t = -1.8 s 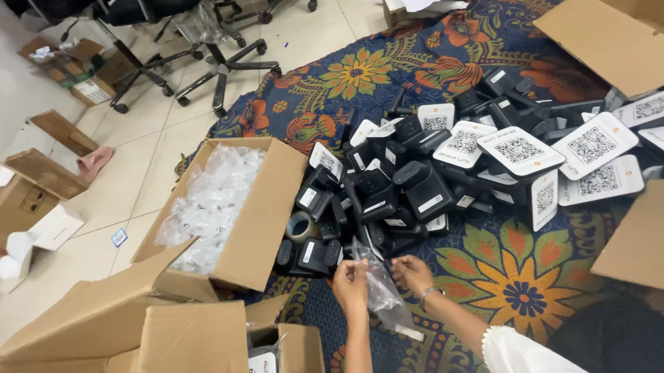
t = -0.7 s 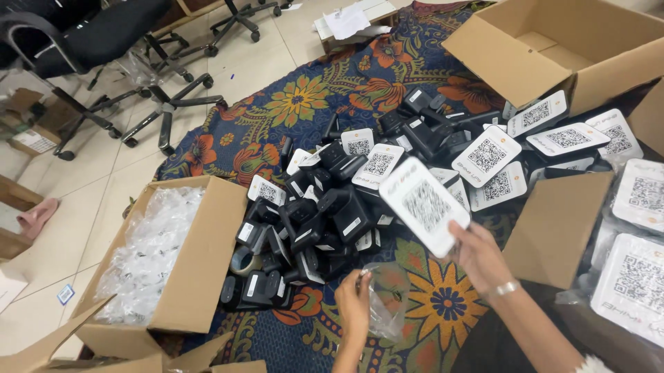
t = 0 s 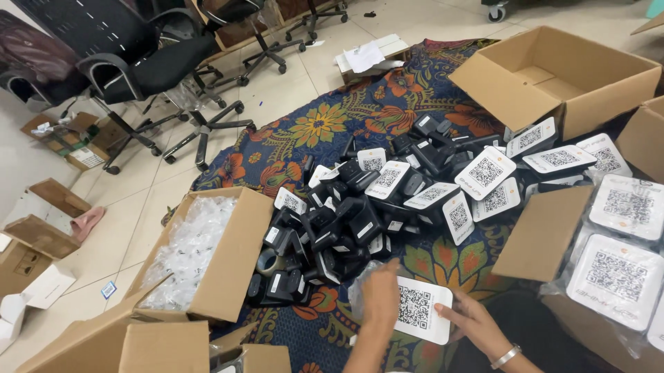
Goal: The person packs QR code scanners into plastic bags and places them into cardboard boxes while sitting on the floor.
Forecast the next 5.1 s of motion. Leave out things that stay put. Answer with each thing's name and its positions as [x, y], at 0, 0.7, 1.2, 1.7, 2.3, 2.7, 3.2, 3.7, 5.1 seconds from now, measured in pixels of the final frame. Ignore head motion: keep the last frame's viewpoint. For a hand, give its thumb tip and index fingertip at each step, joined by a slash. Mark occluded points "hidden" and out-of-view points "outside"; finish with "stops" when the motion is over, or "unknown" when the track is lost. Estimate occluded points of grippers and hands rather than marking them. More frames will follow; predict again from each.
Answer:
QR code scanner with white face: [417, 309] [405, 295] [392, 304] [386, 331] [389, 330] [392, 330] [394, 340] [392, 342] outside
clear plastic bag: [365, 292] [365, 274] [396, 303] [388, 318] [392, 310] [396, 310] [396, 328] [392, 335] outside
left hand: [389, 274]/[395, 260] [395, 292]/[400, 272] [435, 305]/[443, 292] [357, 292]/[358, 270] [354, 261]/[354, 260] [371, 293]/[364, 278] [387, 300]/[381, 293] [394, 336]/[390, 315] outside
right hand: [438, 304]/[437, 297] [431, 298]/[432, 292] [406, 303]/[413, 286] [386, 283]/[389, 288] [437, 268]/[423, 257] [414, 308]/[416, 288] [392, 306]/[387, 291] [391, 304]/[395, 308] outside

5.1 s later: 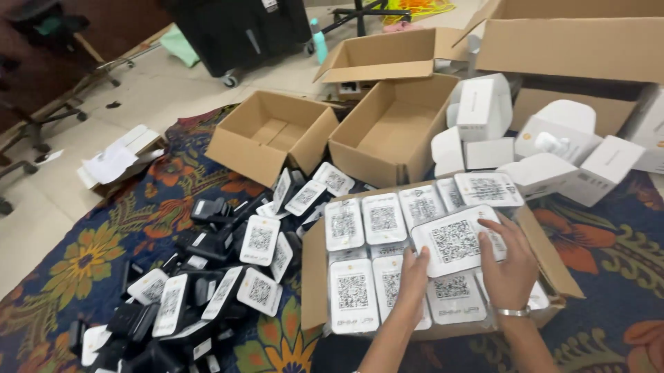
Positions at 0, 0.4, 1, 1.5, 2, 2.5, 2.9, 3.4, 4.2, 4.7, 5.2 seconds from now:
QR code scanner with white face: [459, 240] [520, 232] [513, 241] [524, 233] [524, 233] [524, 233] [524, 233] [524, 233] hidden hidden hidden
clear plastic bag: [459, 240] [519, 233] [512, 242] [524, 233] [524, 233] [524, 233] [524, 233] [524, 233] hidden hidden hidden
cardboard box full of bagged scanners: [425, 264] [425, 264] [425, 264] [425, 264] [430, 257] [436, 252] [439, 254] [457, 278] [506, 311] [489, 292] [512, 304]
left hand: [425, 249]/[426, 240] [491, 241]/[478, 248] [497, 246]/[466, 226] [336, 253]/[322, 243] [344, 268]/[325, 260] [337, 253]/[324, 247] [341, 257]/[329, 250] [346, 264]/[338, 251] [386, 261]/[386, 253] [374, 307]/[375, 314] [424, 339]/[428, 339]
right hand: [482, 235]/[484, 222] [553, 224]/[552, 212] [545, 237]/[537, 228] [385, 215]/[392, 193] [371, 204]/[383, 194] [373, 196]/[383, 191] [377, 201]/[391, 189] [397, 211]/[415, 205] [461, 211]/[468, 211] [353, 299]/[371, 288] [379, 301]/[386, 290]

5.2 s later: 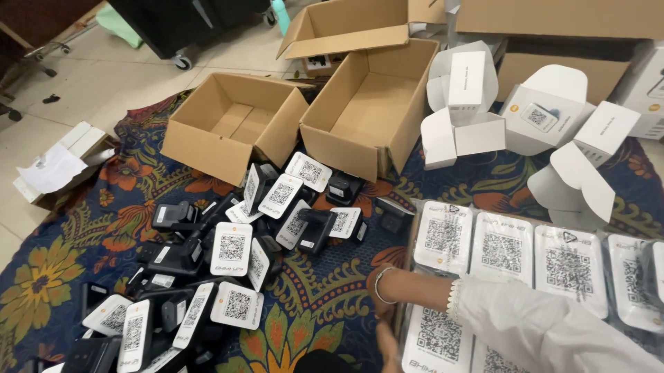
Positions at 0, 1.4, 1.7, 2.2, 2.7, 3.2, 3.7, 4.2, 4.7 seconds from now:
cardboard box full of bagged scanners: [529, 300] [564, 255] stops
large empty cardboard box: [368, 107] [368, 107] [368, 107] [368, 107] [367, 96] [375, 100] [386, 128] [384, 187] [379, 190]
QR code scanner with white face: [347, 224] [319, 237] [330, 263] [348, 305] [348, 305] [348, 305] [348, 305] [348, 305] [334, 306]
black scanner with barcode label: [342, 189] [342, 189] [342, 189] [342, 189] [346, 181] [341, 217] [327, 243] [284, 278] [265, 296]
black scanner with barcode label: [314, 230] [291, 248] [274, 253] [273, 264] [284, 271] [284, 271] [284, 271] hidden hidden
left hand: [435, 338]/[438, 334] [306, 247]/[289, 243] [282, 253]/[278, 256] [301, 263]/[299, 254] [349, 215]/[353, 188] [335, 232]/[337, 225] [318, 263]/[322, 252] [280, 293]/[282, 285] [269, 321]/[265, 309]
right hand: [389, 311]/[394, 295] [310, 252]/[316, 248] [289, 277]/[291, 270] [308, 257]/[308, 255] [370, 156]/[372, 149] [374, 159]/[379, 151] [408, 184]/[407, 178] [406, 257]/[398, 250] [339, 318]/[325, 311]

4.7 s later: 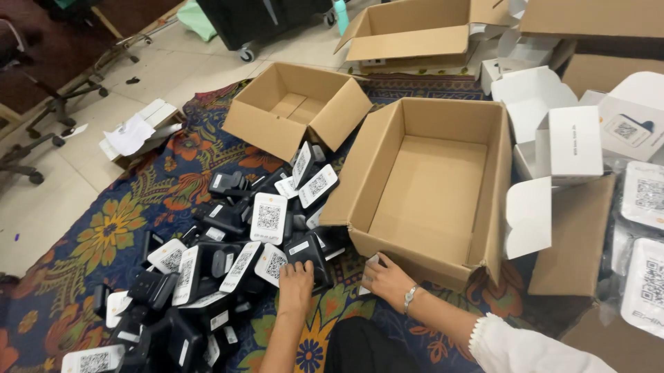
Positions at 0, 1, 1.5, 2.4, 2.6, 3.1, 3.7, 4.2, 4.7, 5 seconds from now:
QR code scanner with white face: [369, 278] [304, 310] stops
black scanner with barcode label: [307, 259] [255, 337] [249, 338] stops
black scanner with barcode label: hidden outside outside outside [175, 368] outside hidden hidden hidden hidden
left hand: [308, 283]/[305, 271] outside outside outside outside outside outside outside outside outside
right hand: [375, 285]/[363, 277] [257, 367]/[236, 366] outside outside outside outside outside outside outside outside

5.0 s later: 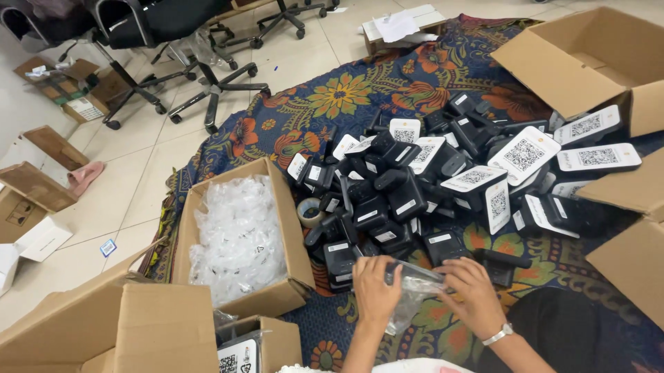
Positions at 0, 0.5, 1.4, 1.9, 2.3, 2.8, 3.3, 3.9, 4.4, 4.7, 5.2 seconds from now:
QR code scanner with white face: [501, 265] [501, 265] [490, 260] [506, 246] [469, 266] [437, 264] [432, 266] [436, 314] [435, 312] [426, 308] [428, 329]
clear plastic bag: [410, 292] [411, 300] [468, 282] [474, 272] [443, 240] [434, 241] [451, 266] [443, 296] [442, 287] [430, 284] [433, 317]
left hand: [403, 267]/[395, 260] [394, 297]/[383, 284] [429, 289]/[434, 254] [426, 252]/[439, 224] [420, 264]/[444, 225] [470, 297]/[483, 258] [501, 329]/[523, 294] [401, 292]/[398, 273] [393, 254]/[393, 244] [400, 276]/[385, 253] [412, 290]/[407, 291]
right hand: [439, 294]/[447, 288] [419, 326]/[423, 294] [487, 257]/[482, 258] [541, 255]/[514, 239] [492, 267]/[483, 258] [471, 282]/[465, 264] [450, 279]/[446, 267] [438, 309]/[429, 295] [462, 268]/[455, 257] [432, 293]/[452, 259] [421, 300]/[422, 275]

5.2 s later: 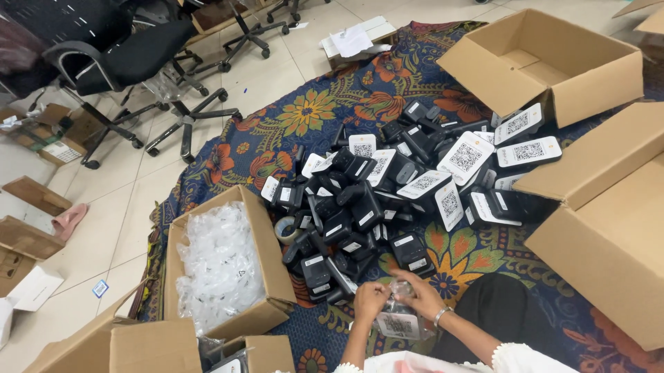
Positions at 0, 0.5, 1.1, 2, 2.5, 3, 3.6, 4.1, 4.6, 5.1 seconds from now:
QR code scanner with white face: [398, 323] [402, 324] [517, 194] outside outside outside outside outside hidden hidden
clear plastic bag: [398, 313] [402, 321] [516, 194] outside outside outside outside outside hidden hidden
left hand: [388, 288]/[384, 289] [399, 318]/[397, 297] [473, 213]/[460, 206] [646, 254]/[634, 216] [639, 265]/[654, 233] [636, 281]/[640, 243] [612, 221]/[621, 202] [437, 248]/[434, 226] [279, 277]/[269, 266] [266, 286]/[257, 272]
right hand: [395, 297]/[394, 274] [403, 295]/[398, 295] [515, 218]/[512, 212] outside outside outside [578, 220]/[592, 213] [440, 249]/[445, 227] [299, 290]/[292, 278] [269, 276]/[267, 270]

